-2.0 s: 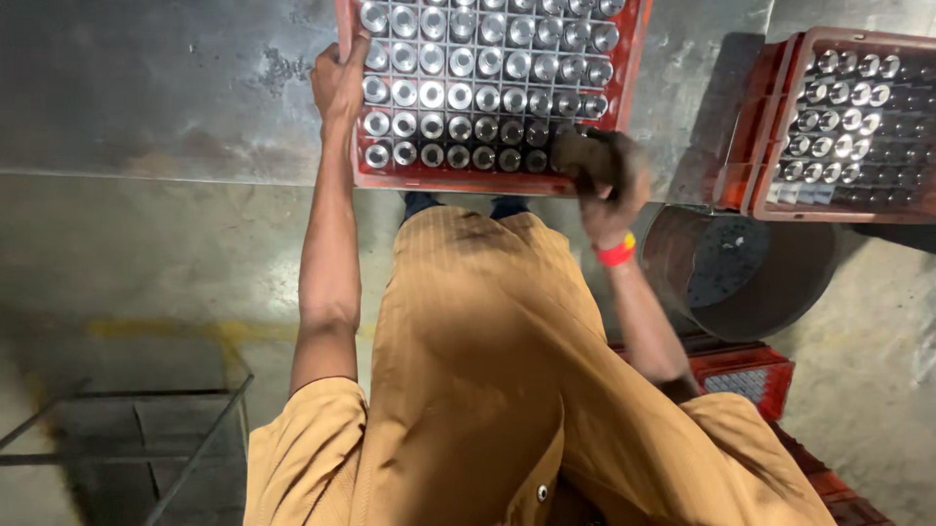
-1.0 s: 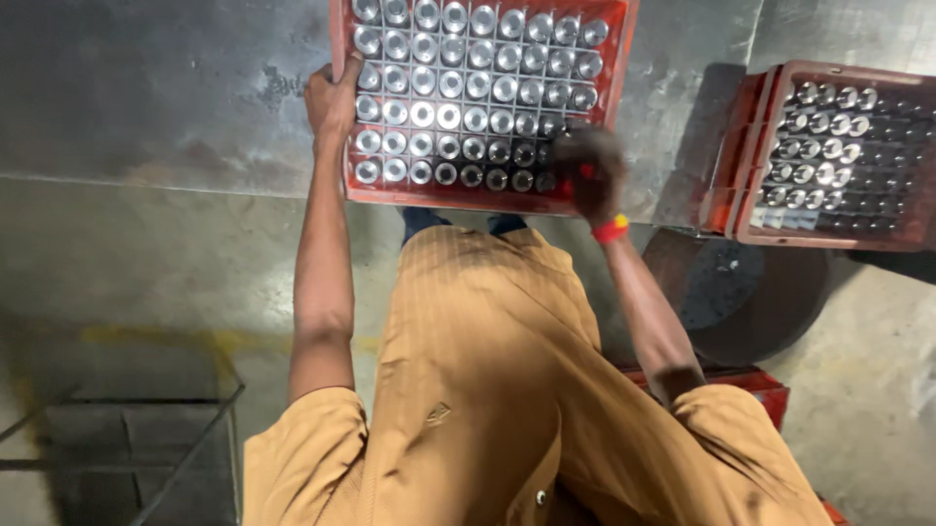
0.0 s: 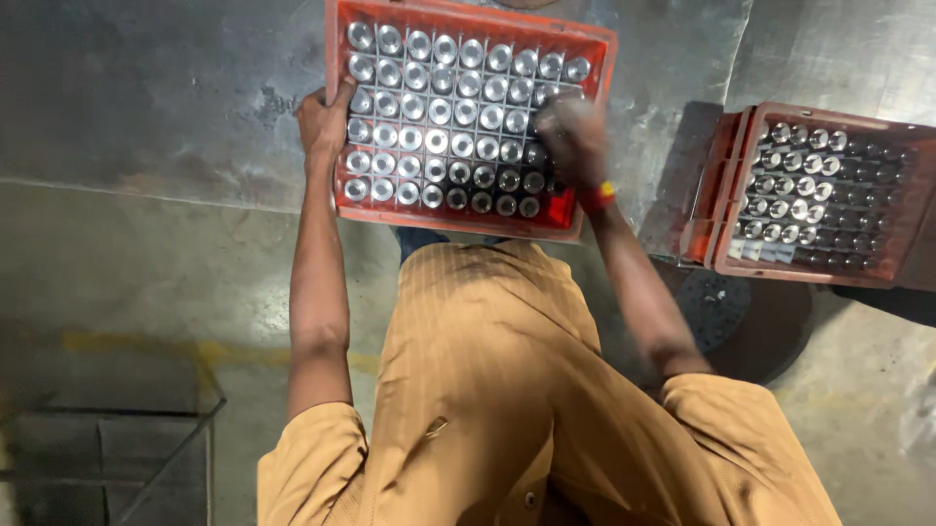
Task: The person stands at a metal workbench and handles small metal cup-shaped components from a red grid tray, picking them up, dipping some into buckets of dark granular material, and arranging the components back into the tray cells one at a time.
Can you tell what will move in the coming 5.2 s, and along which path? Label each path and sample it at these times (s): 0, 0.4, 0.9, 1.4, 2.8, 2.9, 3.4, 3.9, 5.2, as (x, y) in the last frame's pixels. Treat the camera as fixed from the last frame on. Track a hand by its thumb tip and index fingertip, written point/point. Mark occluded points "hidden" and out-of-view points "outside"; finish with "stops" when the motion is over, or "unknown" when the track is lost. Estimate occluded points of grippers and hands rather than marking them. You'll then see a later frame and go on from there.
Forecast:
pale cylindrical tapping tool: (562, 117) (594, 91) (580, 79) (581, 41) (498, 93) (506, 88) (498, 132) (485, 168) (458, 150)
left hand: (352, 78)/(341, 95) (343, 73)/(332, 89) (340, 67)/(328, 83) (333, 57)/(322, 74) (347, 63)/(328, 73) (346, 62)/(327, 74) (346, 70)/(338, 84) (338, 64)/(330, 79) (340, 59)/(335, 73)
right hand: (550, 124)/(559, 106) (584, 94)/(612, 61) (566, 80)/(577, 44) (571, 31)/outside (481, 111)/(485, 74) (499, 94)/(516, 59) (482, 142)/(488, 124) (481, 187)/(481, 163) (454, 164)/(460, 142)

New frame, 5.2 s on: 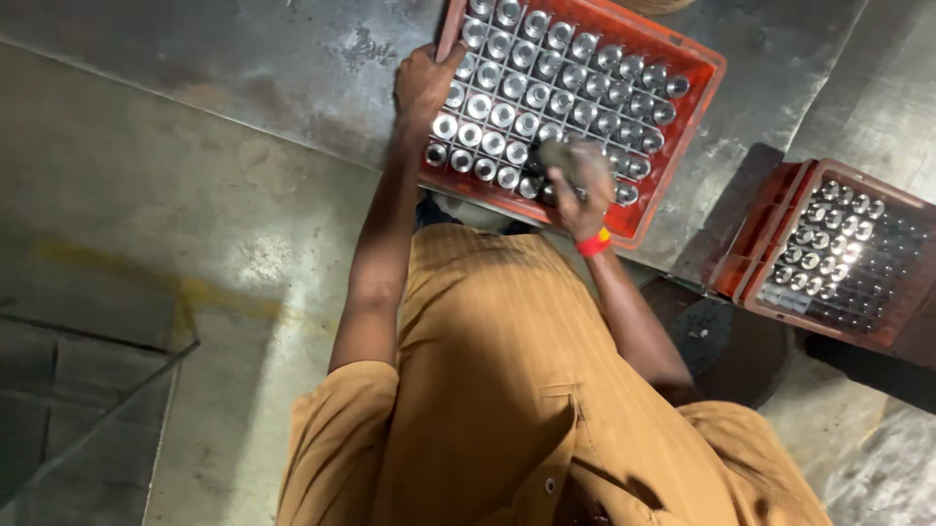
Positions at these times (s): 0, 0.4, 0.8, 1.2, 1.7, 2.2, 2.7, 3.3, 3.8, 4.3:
pale cylindrical tapping tool: (565, 158) (539, 141) (555, 118) (571, 124) (579, 89) (591, 39) (592, 2) (573, 17) outside (528, 26)
right hand: (554, 169)/(571, 151) (527, 153)/(540, 132) (547, 133)/(573, 109) (552, 131)/(568, 96) (569, 87)/(592, 60) (588, 40)/(624, 3) outside (559, 10)/outside outside (509, 28)/outside

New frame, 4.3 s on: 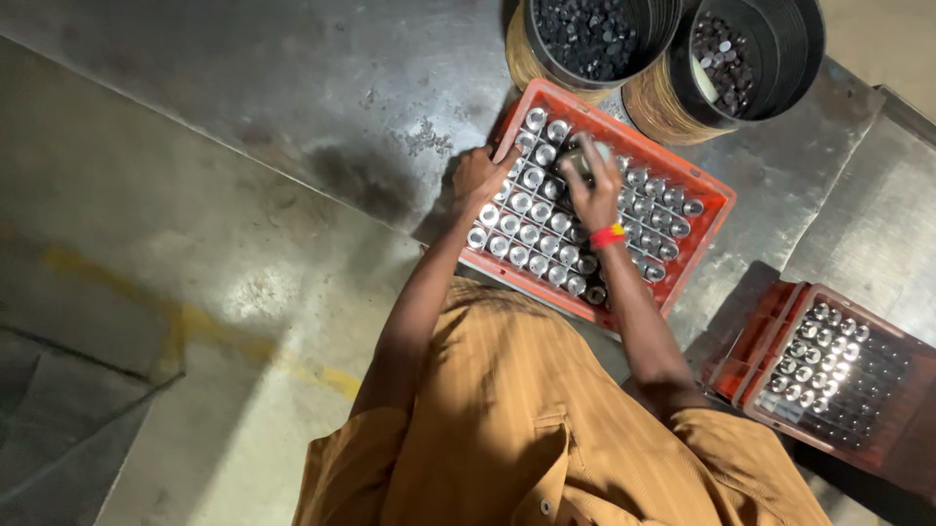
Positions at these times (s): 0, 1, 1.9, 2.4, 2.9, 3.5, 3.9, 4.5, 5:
pale cylindrical tapping tool: (585, 158) (574, 195) (552, 232) (546, 247) (545, 214) (513, 217) (552, 167) (562, 122) (543, 112)
left hand: (522, 146)/(494, 151) (516, 126)/(495, 140) (520, 123)/(497, 135) (518, 121)/(497, 131) (506, 135)/(492, 131) (458, 180)/(466, 171) (462, 185)/(465, 175) (461, 191)/(463, 180) (459, 190)/(461, 181)
right hand: (568, 157)/(587, 125) (564, 191)/(593, 170) (540, 225)/(550, 211) (532, 253)/(556, 239) (529, 209)/(547, 187) (498, 222)/(508, 207) (545, 161)/(579, 139) (551, 106)/(588, 74) (524, 103)/(542, 65)

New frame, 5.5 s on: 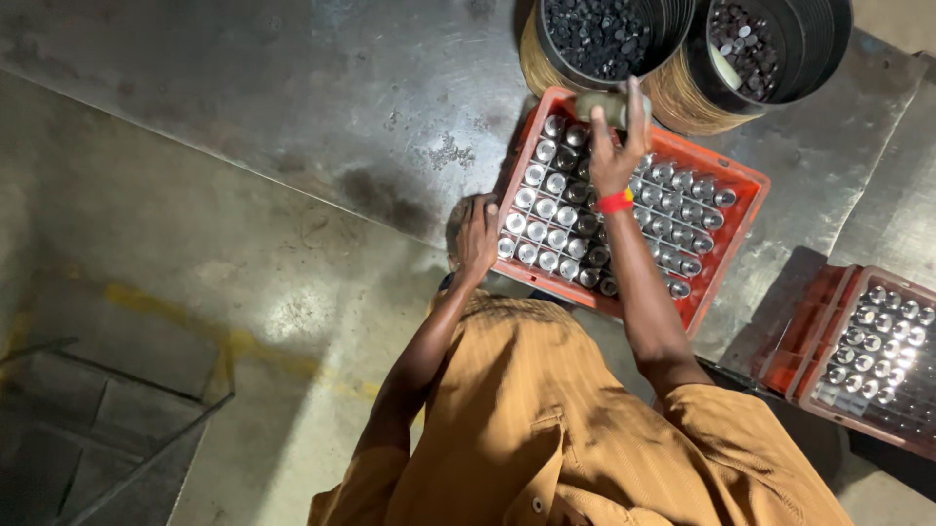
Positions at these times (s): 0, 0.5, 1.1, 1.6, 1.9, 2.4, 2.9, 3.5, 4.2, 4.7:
red plastic grid tray: (623, 212) (623, 212) (623, 212) (623, 212) (623, 212) (623, 212) (623, 212) (614, 230) (649, 264) (678, 258)
pale cylindrical tapping tool: (608, 108) (587, 161) (615, 234) (673, 199) (652, 222) (753, 54) (566, 53) (559, 58) stops
left hand: (494, 199)/(493, 191) (494, 203)/(492, 194) (481, 212)/(486, 204) (482, 211)/(481, 201) (475, 213)/(471, 200) (439, 199)/(433, 203) (431, 195)/(422, 206) (484, 187)/(468, 178) (538, 215)/(527, 215) (557, 182)/(562, 158)
right hand: (595, 99)/(628, 66) (570, 157)/(591, 127) (603, 231)/(626, 214) (667, 189)/(707, 167) (648, 214)/(672, 199) (737, 43)/(801, 7) (563, 53)/(537, 34) (697, 215)/(727, 219) (728, 258)/(724, 278) (623, 209)/(636, 192)

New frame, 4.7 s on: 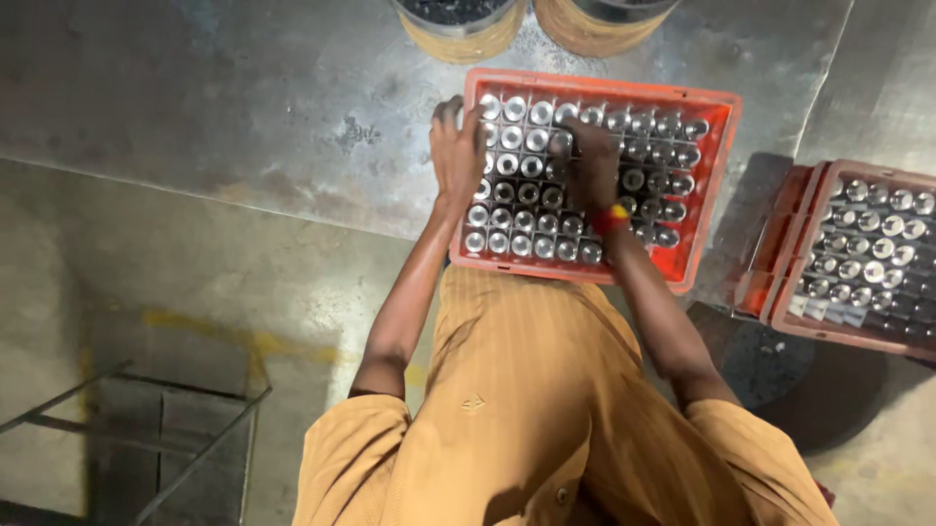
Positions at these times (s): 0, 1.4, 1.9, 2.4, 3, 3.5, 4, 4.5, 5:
shiny metal cup component: (512, 137) (513, 136) (538, 140) (522, 137) stops
shiny metal cup component: (425, 128) (425, 128) (425, 128) (454, 145) (484, 164) (488, 162) stops
shiny metal cup component: (421, 154) (421, 154) (421, 154) (421, 154) (421, 154) (456, 170) (485, 183) (485, 187) (485, 198)
shiny metal cup component: (505, 191) (505, 191) (505, 191) (505, 191) (505, 191) (508, 188) (511, 185) (511, 189) (550, 194)
left hand: (485, 124)/(482, 96) (490, 141)/(499, 110) (495, 134)/(487, 117) (486, 170)/(504, 125) (501, 157)/(491, 133) (492, 195)/(507, 154) (490, 192)/(490, 150) (488, 195)/(487, 161) (484, 172)/(484, 157)
right hand: (555, 138)/(563, 116) (525, 131)/(523, 119) (528, 135)/(529, 126) (522, 156)/(519, 129) (527, 164)/(533, 151) (529, 196)/(522, 158) (520, 196)/(512, 169) (515, 199)/(509, 175) (590, 172)/(555, 173)

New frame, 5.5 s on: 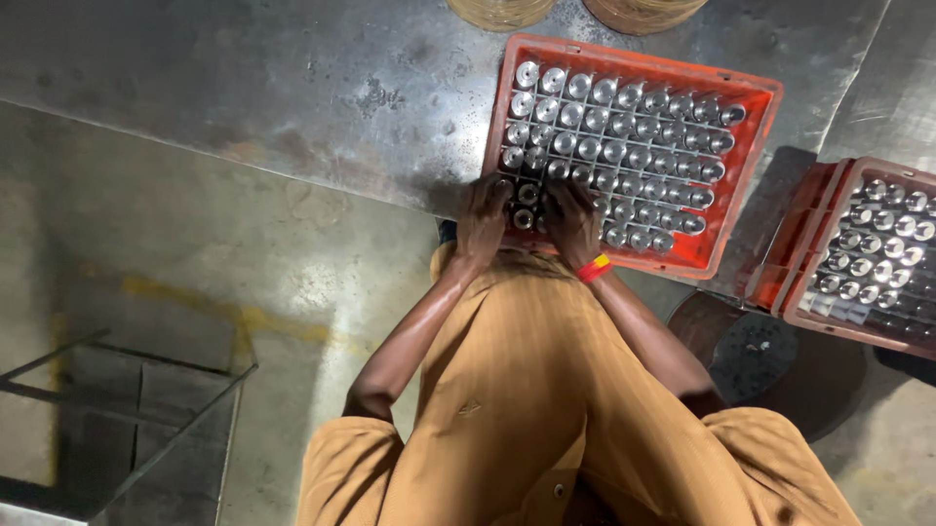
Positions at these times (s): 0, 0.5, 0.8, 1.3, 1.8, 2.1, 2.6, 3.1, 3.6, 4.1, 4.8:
shiny metal cup component: (528, 193) (560, 195) (544, 207) (532, 190) (532, 190) (532, 190) (532, 190) (532, 190) (532, 190) hidden hidden
shiny metal cup component: (497, 216) (497, 216) (501, 217) (507, 218) (520, 205) (504, 221) (504, 208) stops
shiny metal cup component: (524, 218) (524, 218) (526, 220) (529, 223) (583, 212) (531, 224) (528, 209) stops
shiny metal cup component: (604, 91) (604, 91) (604, 91) (604, 91) (604, 91) (604, 91) (604, 91) (604, 91) (604, 91) (606, 82) (645, 88)
left hand: (500, 203)/(513, 172) (506, 185)/(497, 166) (512, 215)/(519, 185) (515, 237)/(511, 214) (518, 190)/(523, 170) (508, 235)/(511, 214) (491, 177)/(477, 164) (507, 137)/(498, 123) (496, 127)/(486, 116) (578, 77)/(569, 39) (579, 84)/(561, 57)
right hand: (545, 195)/(546, 181) (569, 186)/(574, 169) (532, 218)/(540, 189) (530, 231)/(524, 217) (575, 213)/(574, 200) (534, 245)/(531, 219) (522, 197)/(513, 179) (721, 161)/(761, 141) (709, 155)/(746, 133) (592, 84)/(600, 68) (634, 67)/(625, 68)

